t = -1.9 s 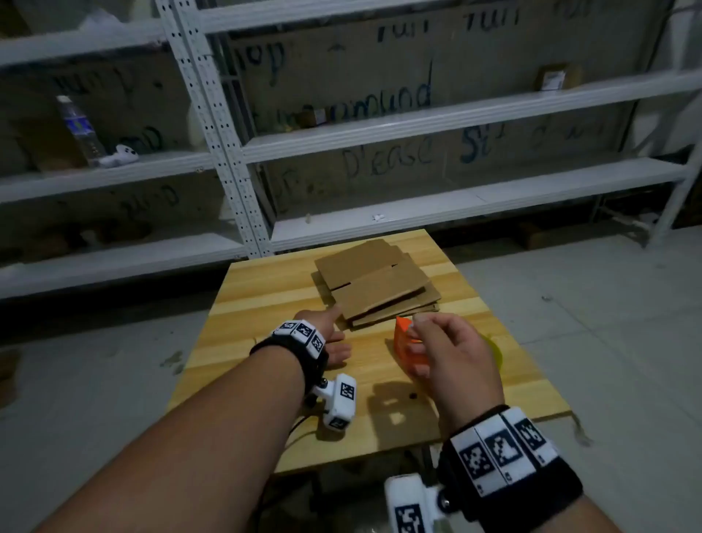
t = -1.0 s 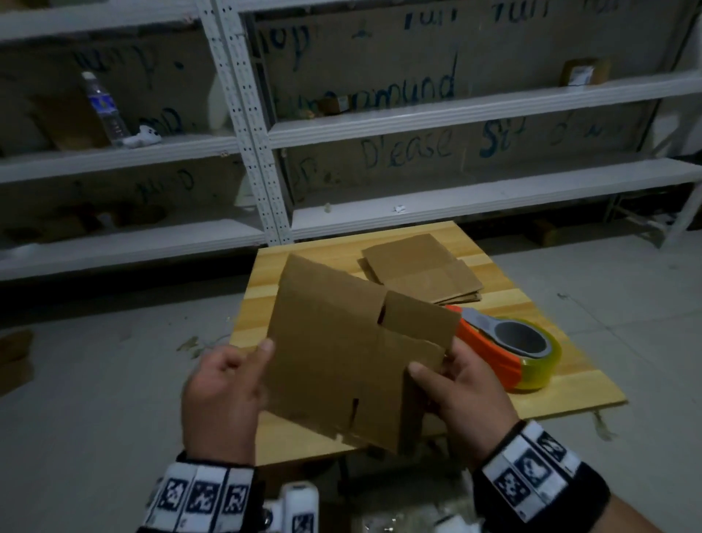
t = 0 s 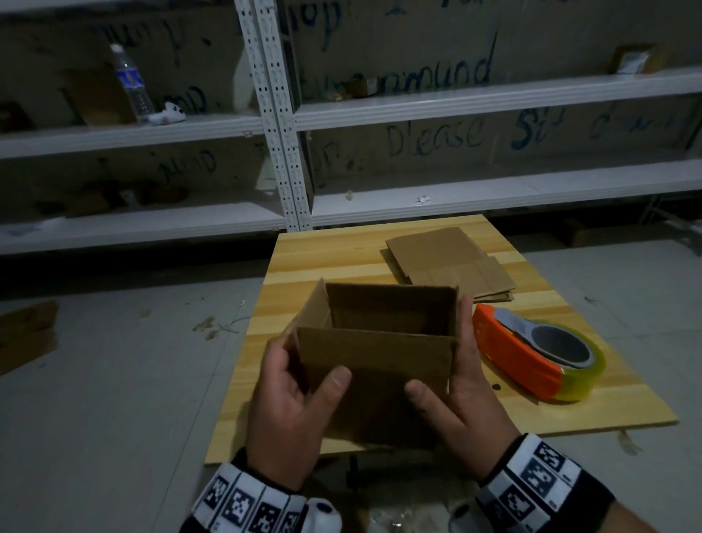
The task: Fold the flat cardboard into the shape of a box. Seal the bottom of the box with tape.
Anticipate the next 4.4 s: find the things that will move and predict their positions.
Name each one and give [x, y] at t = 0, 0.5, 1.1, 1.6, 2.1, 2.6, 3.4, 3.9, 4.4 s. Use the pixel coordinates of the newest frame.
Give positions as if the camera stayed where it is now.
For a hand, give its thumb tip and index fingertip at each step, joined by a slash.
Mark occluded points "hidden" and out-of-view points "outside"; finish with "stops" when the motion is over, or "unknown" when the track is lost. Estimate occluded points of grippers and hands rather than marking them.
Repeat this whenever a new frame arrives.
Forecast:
brown cardboard box: [375, 365] [369, 370] [376, 379] [370, 381] [367, 382] [383, 394] [394, 386] [351, 413] [308, 421]
orange tape dispenser with tape roll: [537, 354] [537, 354] [537, 354] [537, 354] [537, 354] [537, 354] [503, 332] [445, 281] [423, 292]
left hand: [344, 375]/[317, 330] [296, 332]/[328, 317] [333, 332]/[326, 272] [312, 332]/[319, 301] [315, 325]/[329, 311] [323, 333]/[336, 345] [333, 356]/[344, 353] [340, 345]/[346, 328] [278, 277]/[321, 291]
right hand: [409, 394]/[469, 293] [413, 389]/[451, 292] [422, 391]/[401, 333] [421, 393]/[391, 357] [410, 381]/[400, 339] [431, 334]/[413, 306] [518, 333]/[520, 311] [429, 232]/[421, 248] [382, 246]/[377, 264]

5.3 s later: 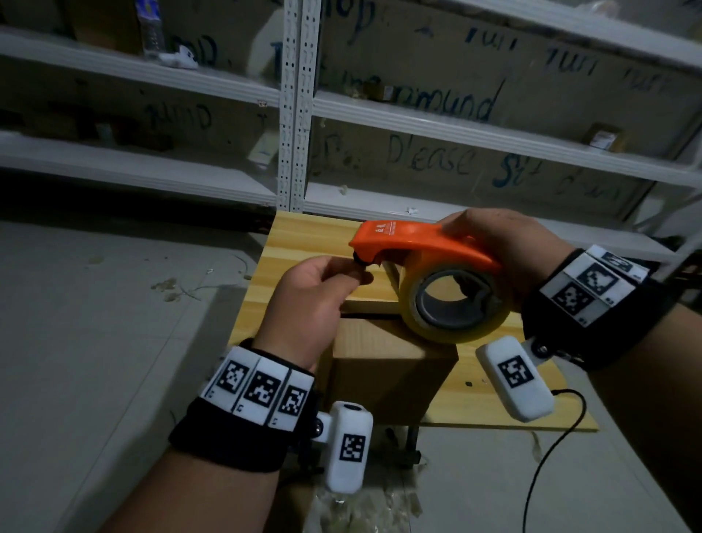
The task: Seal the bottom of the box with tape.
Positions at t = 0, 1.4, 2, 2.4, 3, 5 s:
orange tape dispenser with tape roll: [439, 277] [451, 229] [449, 243] [444, 248] [447, 253] [445, 284]
left hand: [353, 271]/[370, 266] [377, 276]/[375, 249] [361, 263]/[370, 264] [379, 287]/[375, 252] [387, 305]/[381, 263] [362, 264]/[364, 276]
right hand: [440, 221]/[433, 237] [481, 197]/[474, 223] [483, 213]/[486, 243] [471, 219]/[475, 246] [467, 222]/[463, 253] [467, 240]/[469, 271]

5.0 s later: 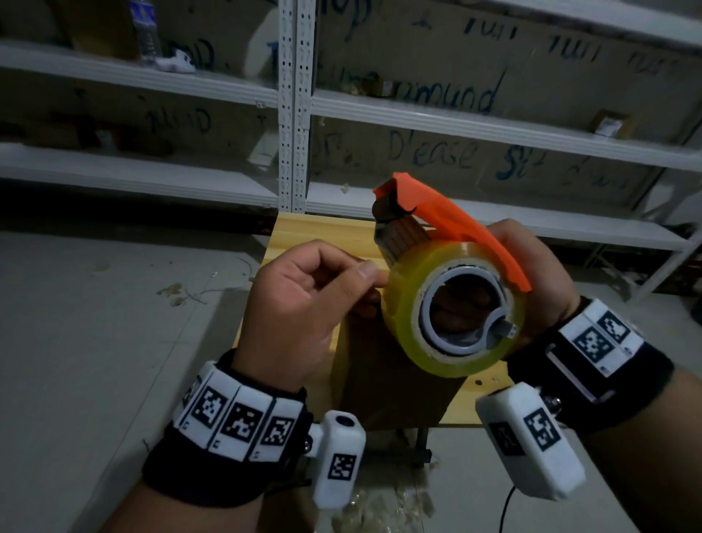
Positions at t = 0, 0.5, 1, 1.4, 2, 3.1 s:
orange tape dispenser with tape roll: [452, 284] [472, 285] [487, 287] [487, 282] [469, 293] [459, 290]
left hand: [364, 265]/[367, 277] [392, 301]/[381, 284] [447, 321]/[415, 278] [438, 324]/[434, 297] [395, 288]/[389, 283] [403, 283]/[419, 286]

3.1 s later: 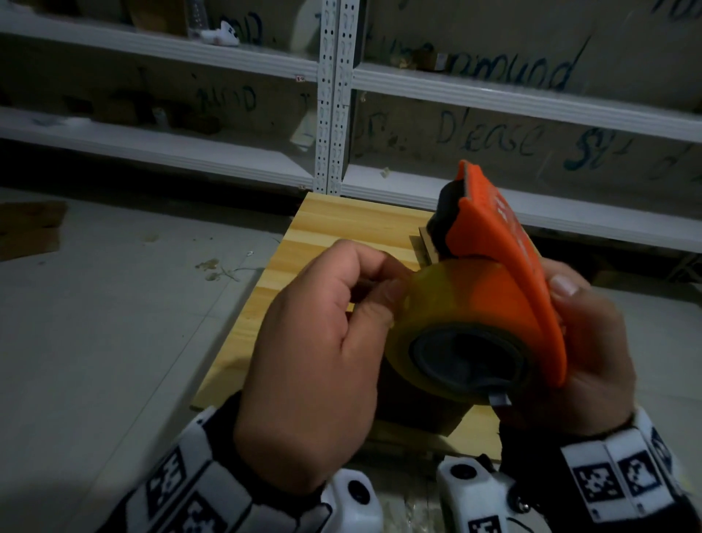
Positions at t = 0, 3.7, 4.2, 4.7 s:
orange tape dispenser with tape roll: [480, 295] hidden hidden [449, 353]
left hand: [397, 279]/[418, 285] [387, 292]/[398, 288] [359, 283]/[375, 280] [405, 289]/[394, 304]

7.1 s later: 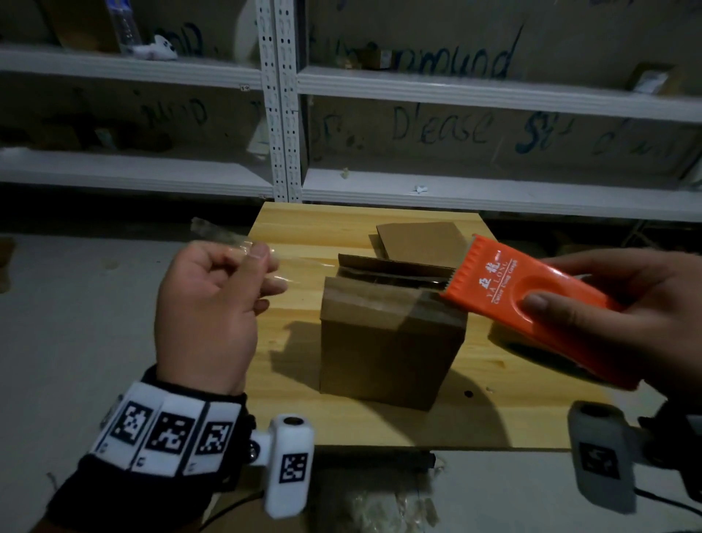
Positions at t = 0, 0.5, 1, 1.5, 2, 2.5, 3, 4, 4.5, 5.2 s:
brown cardboard box: [389, 335] [389, 335] [389, 335] [389, 335] [389, 335] [415, 340] [404, 342] [436, 347] [422, 350] [433, 348]
orange tape dispenser with tape roll: [537, 313] [538, 324] [531, 308] [518, 307] [527, 295] [535, 298] [529, 312] [513, 323] [576, 356] [484, 379]
left hand: [254, 243]/[250, 256] [288, 272]/[251, 251] [296, 273]/[231, 242] [320, 280]/[264, 256] [319, 288]/[228, 223] [408, 303]/[384, 282] [385, 289]/[375, 269] [472, 366]/[419, 263] [436, 361]/[424, 272] [442, 352]/[454, 283]
right hand: [564, 294]/[531, 259] [592, 347]/[513, 297] [549, 297]/[518, 259] [521, 303]/[511, 264] [528, 303]/[520, 258] [536, 303]/[526, 256] [525, 289]/[511, 274] [504, 288]/[501, 297] [579, 331]/[553, 327] [491, 375]/[507, 366]

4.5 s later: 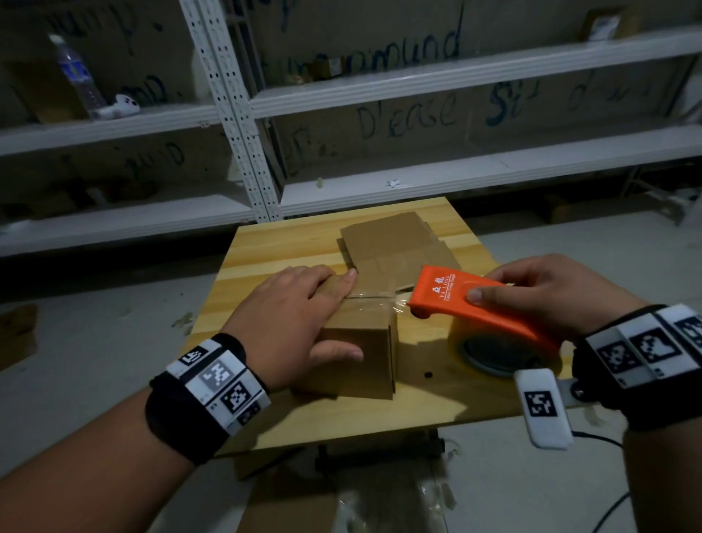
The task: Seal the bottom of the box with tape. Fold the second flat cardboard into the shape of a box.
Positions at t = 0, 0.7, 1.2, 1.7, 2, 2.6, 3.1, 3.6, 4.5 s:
brown cardboard box: [356, 341] [360, 337] [378, 344] [376, 340] [346, 286] [318, 301] [256, 263] [245, 250] [245, 250]
orange tape dispenser with tape roll: [488, 321] [424, 356] [440, 301] [433, 320] [434, 328] [484, 336] stops
left hand: [365, 348]/[354, 267] [365, 339]/[375, 274] [380, 370]/[416, 286] [384, 374]/[412, 337] [351, 305]/[346, 257] [309, 339]/[288, 308] [266, 282]/[205, 264] [297, 278]/[233, 293] [378, 278]/[371, 286]
right hand: [473, 297]/[469, 297] [427, 352]/[447, 341] [438, 307]/[456, 289] [434, 340]/[448, 307] [424, 286]/[440, 275] [326, 343]/[374, 255] [350, 297]/[385, 263] [385, 275]/[402, 261] [388, 283]/[387, 290]

